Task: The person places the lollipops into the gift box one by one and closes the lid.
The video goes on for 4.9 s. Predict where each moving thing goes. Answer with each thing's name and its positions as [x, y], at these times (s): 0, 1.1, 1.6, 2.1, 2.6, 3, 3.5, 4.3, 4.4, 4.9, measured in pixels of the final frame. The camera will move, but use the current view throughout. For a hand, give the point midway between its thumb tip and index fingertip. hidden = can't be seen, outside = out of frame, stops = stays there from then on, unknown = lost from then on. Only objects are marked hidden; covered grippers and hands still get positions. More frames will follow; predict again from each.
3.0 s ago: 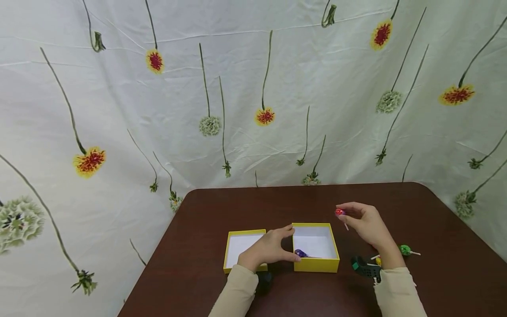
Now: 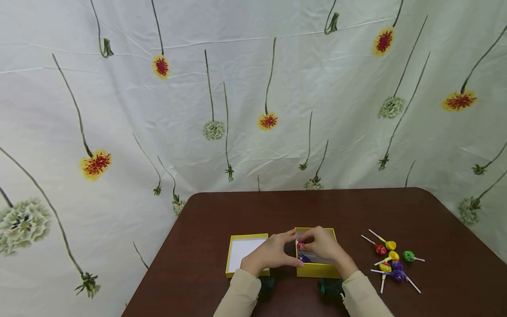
red lollipop: [380, 250] [380, 250] [380, 250] [380, 250] [380, 250] [380, 250] [380, 248] [376, 240] [375, 239] [371, 234]
right hand: [288, 245] [290, 250] [294, 237] [326, 221] [357, 232] [366, 238] [364, 244] [362, 241] [361, 240] [356, 234]

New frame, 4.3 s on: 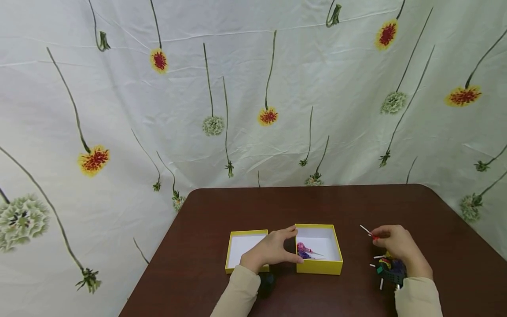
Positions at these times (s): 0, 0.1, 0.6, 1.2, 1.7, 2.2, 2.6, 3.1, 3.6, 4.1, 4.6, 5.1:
red lollipop: [375, 237] [375, 236] [371, 231] [366, 226] [363, 219] [353, 217] [344, 213] [328, 216] [313, 224] [305, 230] [303, 235] [302, 237]
right hand: [361, 238] [361, 237] [356, 231] [353, 228] [348, 221] [338, 217] [331, 212] [314, 217] [301, 224] [293, 231] [290, 233] [290, 235]

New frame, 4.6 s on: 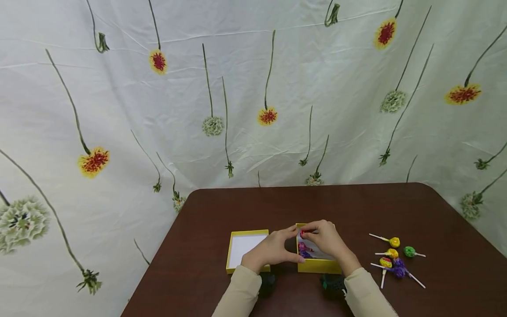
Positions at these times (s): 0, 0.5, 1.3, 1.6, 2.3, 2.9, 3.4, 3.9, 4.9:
yellow lollipop: [394, 242] [394, 242] [394, 242] [394, 242] [394, 242] [394, 242] [394, 242] [392, 243] [388, 226]
right hand: [291, 232] [290, 235] [293, 236] [293, 234] [330, 216] [377, 224] [381, 235] [380, 240] [377, 224]

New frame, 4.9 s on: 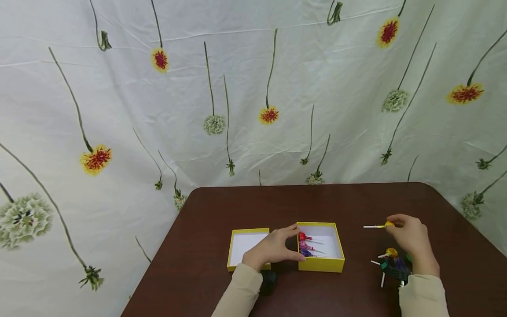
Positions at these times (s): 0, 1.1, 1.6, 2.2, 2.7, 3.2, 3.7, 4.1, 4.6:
yellow lollipop: [389, 225] [377, 214] [366, 209] [346, 209] [319, 220] [306, 240] [303, 245] stops
right hand: [377, 223] [364, 213] [353, 206] [334, 207] [309, 221] [294, 239] [291, 243] [292, 243] [315, 226]

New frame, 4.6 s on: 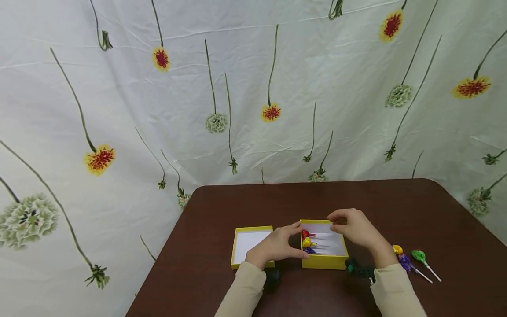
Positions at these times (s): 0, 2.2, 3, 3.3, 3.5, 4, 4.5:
green lollipop: [419, 255] hidden [396, 228] [383, 220] [375, 220] [355, 215] [334, 217]

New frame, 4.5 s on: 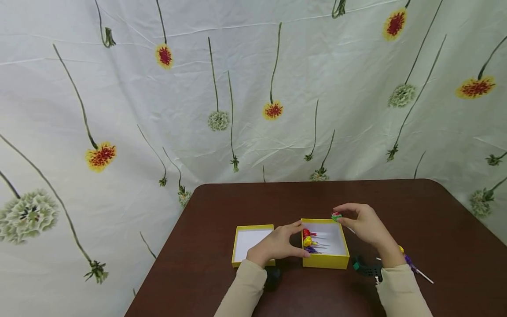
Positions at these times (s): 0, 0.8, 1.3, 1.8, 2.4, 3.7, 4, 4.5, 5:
green lollipop: [337, 217] [311, 229] [309, 232] stops
right hand: [324, 215] [299, 228] [297, 229] [297, 230] [306, 221] [387, 241] stops

